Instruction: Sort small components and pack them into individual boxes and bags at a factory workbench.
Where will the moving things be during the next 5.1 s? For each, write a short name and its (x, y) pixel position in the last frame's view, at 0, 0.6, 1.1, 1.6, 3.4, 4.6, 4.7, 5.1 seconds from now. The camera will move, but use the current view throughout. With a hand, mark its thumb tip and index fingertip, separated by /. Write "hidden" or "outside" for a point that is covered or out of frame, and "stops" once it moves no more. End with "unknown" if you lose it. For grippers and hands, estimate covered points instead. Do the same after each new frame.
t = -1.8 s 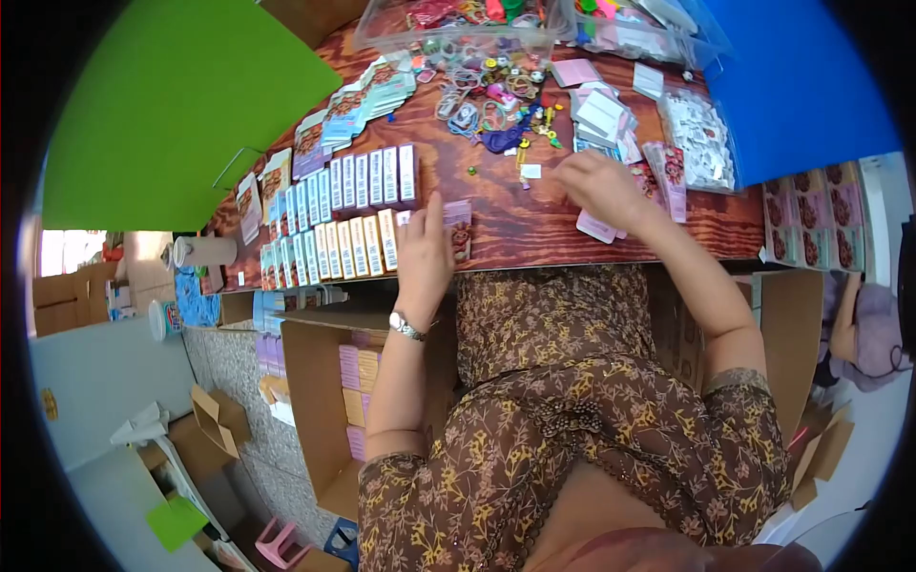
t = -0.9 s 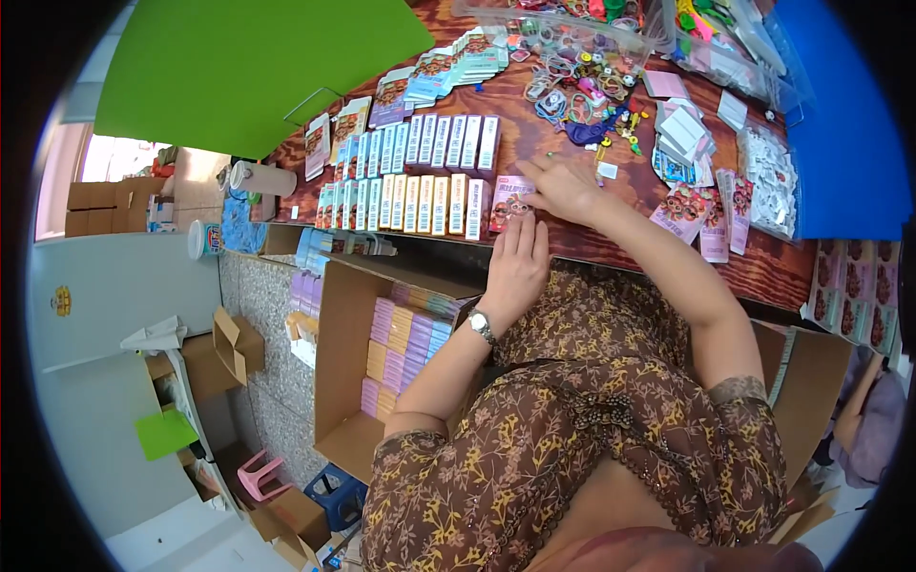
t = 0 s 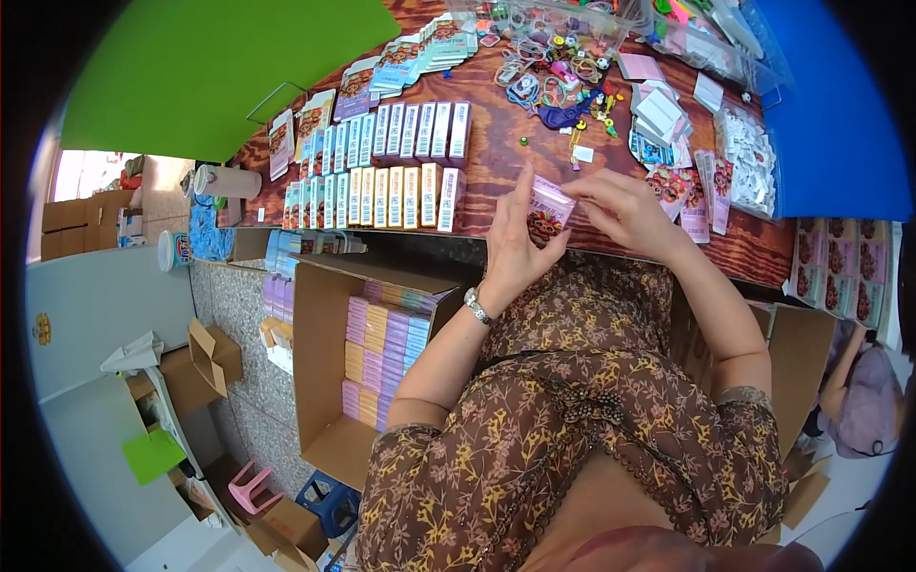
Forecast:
pink printed carton: (548, 210) (546, 210) (503, 203) (463, 188) (465, 200) stops
pink printed carton: (667, 192) (667, 192) (667, 192) (652, 213) (606, 175) (568, 178) (561, 176) (532, 177)
purple balloon: (563, 116) (563, 116) (563, 116) (563, 116) (563, 116) (563, 116) (558, 115) (559, 85)
left hand: (561, 232)/(518, 162) (559, 234)/(525, 167) (501, 224)/(517, 183) (466, 204)/(476, 176) (593, 217)/(552, 174) (568, 214)/(536, 178) (565, 215)/(532, 179) (557, 222)/(526, 182)
right hand: (588, 205)/(569, 185) (573, 218)/(565, 200) (525, 201)/(509, 171) (667, 231)/(624, 185) (682, 106)/(685, 103) (587, 163)/(579, 145) (580, 126)/(574, 113) (570, 85)/(572, 80)

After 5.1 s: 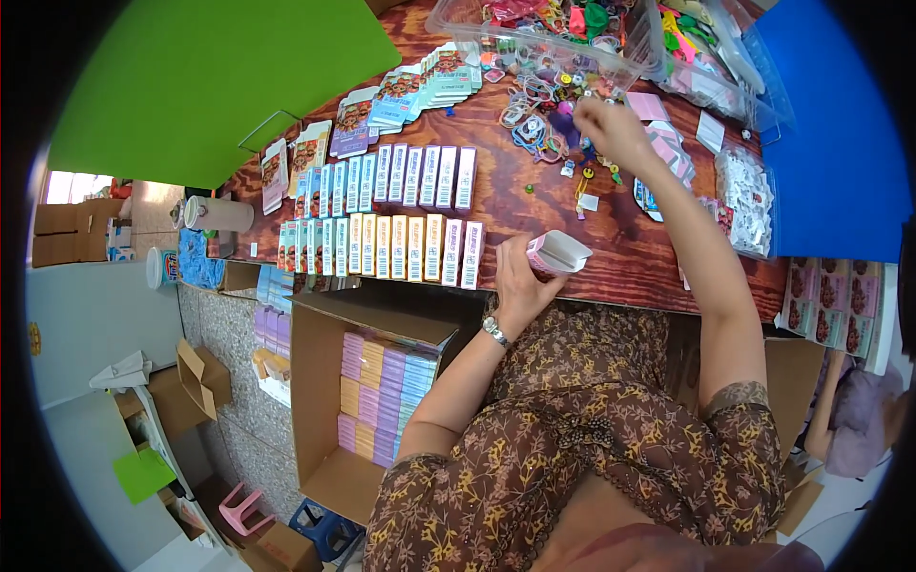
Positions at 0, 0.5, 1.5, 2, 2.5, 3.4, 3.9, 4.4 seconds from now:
pink printed carton: (555, 256) (557, 256) (562, 233) (567, 235) (572, 236) (556, 245) (559, 247) (565, 246)
purple balloon: (565, 127) (569, 95) stops
mint green hair tie: hidden hidden (566, 218) (573, 229) (579, 232) (556, 241) (559, 243) (567, 243)
small clear sachet: hidden hidden hidden hidden hidden (751, 197) (756, 195) (739, 212)
left hand: (559, 270)/(531, 232) (561, 270)/(531, 231) (587, 257)/(542, 214) (591, 260)/(544, 209) (599, 257)/(552, 205) (578, 264)/(548, 223) (581, 266)/(551, 226) (583, 264)/(556, 225)
right hand: (577, 128)/(578, 122) (560, 138)/(566, 116) (578, 209)/(563, 204) (583, 214)/(560, 200) (587, 229)/(566, 207) (752, 203)/(754, 193) (757, 200)/(757, 193) (735, 215)/(741, 214)

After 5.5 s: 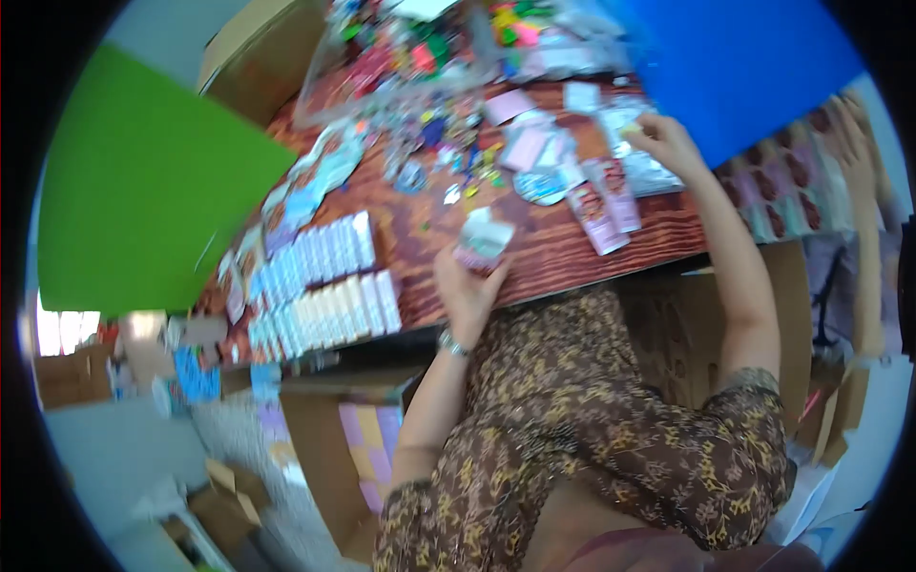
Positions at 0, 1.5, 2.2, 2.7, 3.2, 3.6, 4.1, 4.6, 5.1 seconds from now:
pink printed carton: (482, 242) (492, 261) (500, 267) stops
mint green hair tie: (485, 240) (485, 268) (495, 271) hidden hidden hidden hidden hidden hidden
left hand: (509, 260)/(472, 244) (501, 290)/(455, 264) (494, 293)/(476, 270) (489, 288)/(486, 272) stops
right hand: (623, 137)/(634, 142) (515, 274)/(503, 259) (525, 274)/(511, 265) (521, 270)/(505, 262) (514, 267)/(505, 258) (508, 275)/(498, 264) (509, 281)/(500, 275) (520, 275)/(505, 264) (523, 274)/(504, 264)

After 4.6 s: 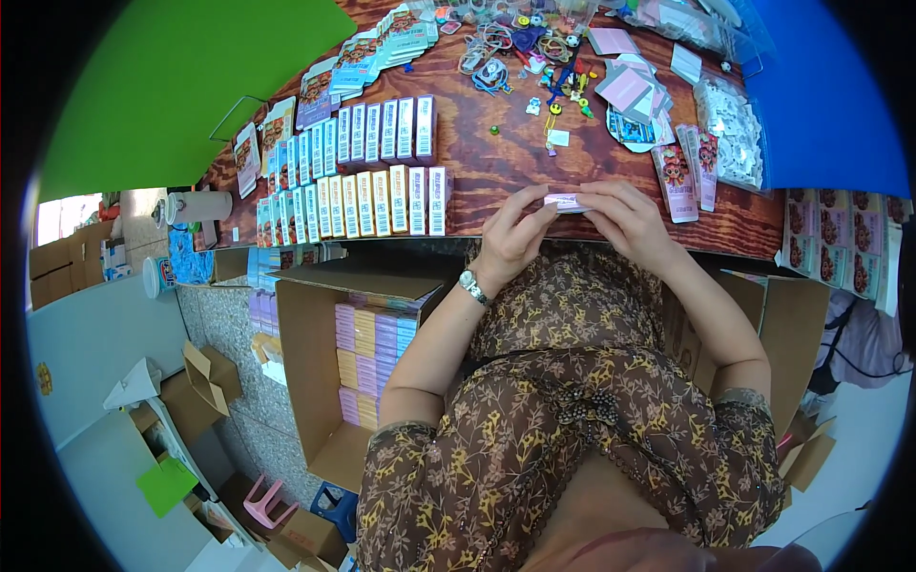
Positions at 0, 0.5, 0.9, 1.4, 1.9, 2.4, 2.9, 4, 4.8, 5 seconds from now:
pink printed carton: (564, 203) (563, 201) (563, 208) (563, 206) (522, 186) (453, 186) (461, 186) (458, 203) stops
pink printed carton: (676, 183) (676, 183) (676, 183) (676, 183) (676, 183) (676, 183) (677, 185) (556, 190) (552, 175) (552, 168)
pink card with grey border: (624, 89) (624, 89) (624, 89) (624, 89) (624, 89) (624, 89) (624, 89) (618, 91) (655, 94) (668, 95)
left hand: (548, 217)/(553, 205) (551, 216)/(552, 204) (549, 222)/(554, 210) (549, 222)/(554, 208) (510, 203)/(515, 178) (450, 197)/(460, 168) (491, 191)/(492, 161) (573, 214)/(537, 172) (573, 199)/(536, 160) (571, 196)/(534, 157)
right hand: (591, 214)/(581, 197) (593, 213)/(579, 197) (592, 225)/(579, 205) (593, 216)/(580, 202) (591, 190)/(577, 161) (640, 105)/(613, 84) (704, 208)/(687, 170) (625, 92)/(638, 80) (672, 83)/(675, 80) (691, 91)/(688, 79)

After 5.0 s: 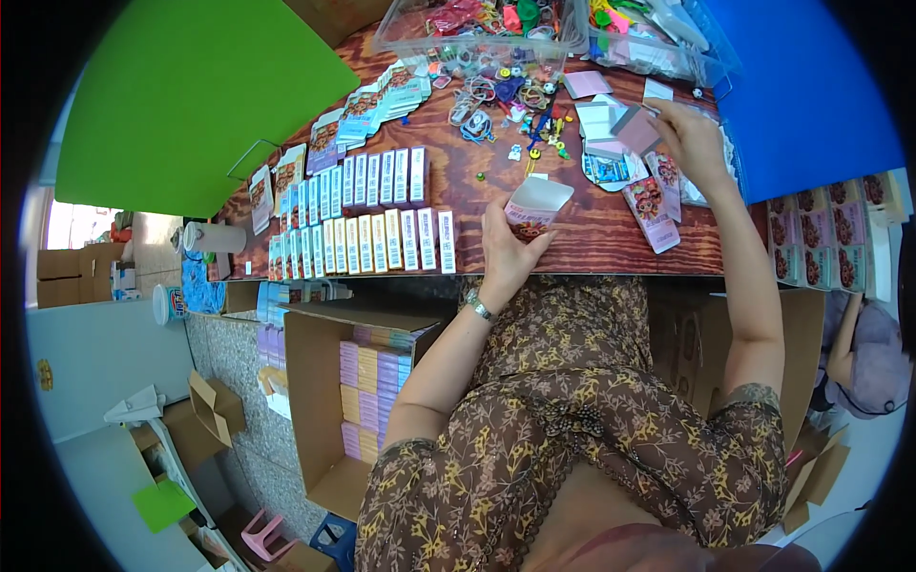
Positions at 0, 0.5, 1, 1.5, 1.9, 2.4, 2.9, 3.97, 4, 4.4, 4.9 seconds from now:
pink printed carton: (534, 209) (544, 227) (527, 241) (531, 242) (524, 230) (518, 216) (522, 223) (523, 226) (524, 226) (528, 230) (531, 228)
pink card with grey border: (637, 130) (559, 208) (528, 233) (528, 233) (521, 220) (513, 203) (517, 212) (529, 215) (531, 215) (537, 217) (540, 217)
black hair tie with green charm: hidden hidden hidden (522, 114) (532, 99) (513, 184) (505, 206) hidden hidden hidden hidden
left hand: (551, 234)/(515, 200) (554, 246)/(522, 206) (537, 262)/(503, 226) (537, 261)/(505, 225) (538, 252)/(501, 219) (540, 238)/(498, 209) (541, 248)/(503, 219) (548, 246)/(509, 204) (551, 247)/(513, 205) (556, 253)/(521, 208) (558, 251)/(525, 208)
right hand: (655, 122)/(652, 112) (590, 200)/(583, 190) (561, 154)/(553, 144) (526, 125)/(525, 108) (543, 90)/(530, 91) (523, 179)/(515, 174) (528, 188)/(517, 179) (724, 154)/(724, 142) (731, 161)/(732, 151) (697, 169)/(688, 147) (731, 205)/(733, 206)

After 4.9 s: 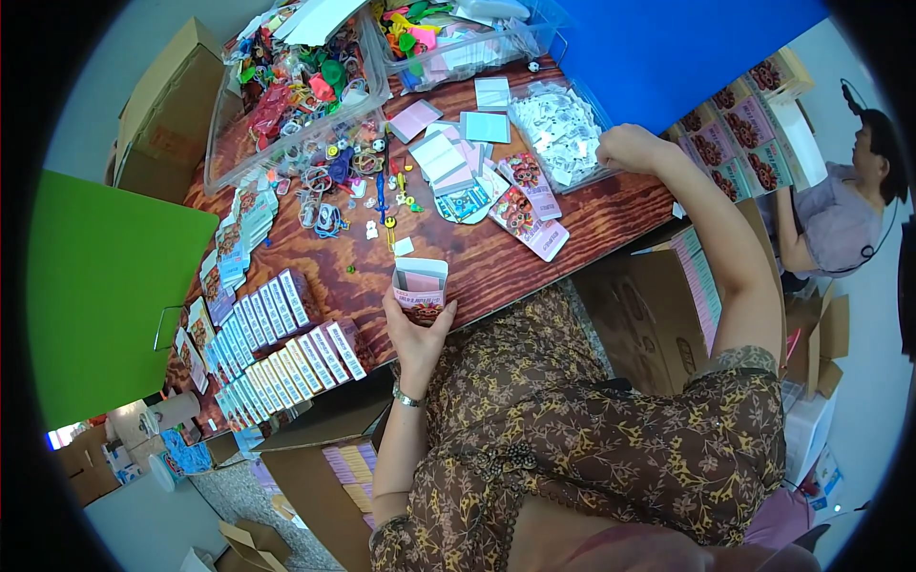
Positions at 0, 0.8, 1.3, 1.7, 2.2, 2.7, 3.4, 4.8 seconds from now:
pink printed carton: (419, 292) (417, 293) (421, 291) (423, 289) (424, 290) (433, 281) (442, 270) (412, 284)
pink card with grey border: (419, 282) (417, 283) (420, 281) (424, 279) (425, 280) (433, 271) (443, 260) (409, 275)
small clear sachet: hidden hidden hidden hidden hidden (568, 131) (473, 222) (471, 318)
left hand: (452, 304)/(403, 278) (449, 304)/(400, 280) (451, 304)/(402, 279) (454, 303)/(404, 276) (453, 303)/(404, 279) (458, 298)/(411, 271) (462, 286)/(413, 266) (441, 290)/(388, 279)
right hand: (614, 162)/(617, 162) (590, 150)/(590, 145) (573, 141)/(580, 134) (569, 149)/(568, 130) (568, 146)/(577, 139) (566, 145)/(570, 129) (468, 225)/(469, 211) (476, 314)/(468, 302)

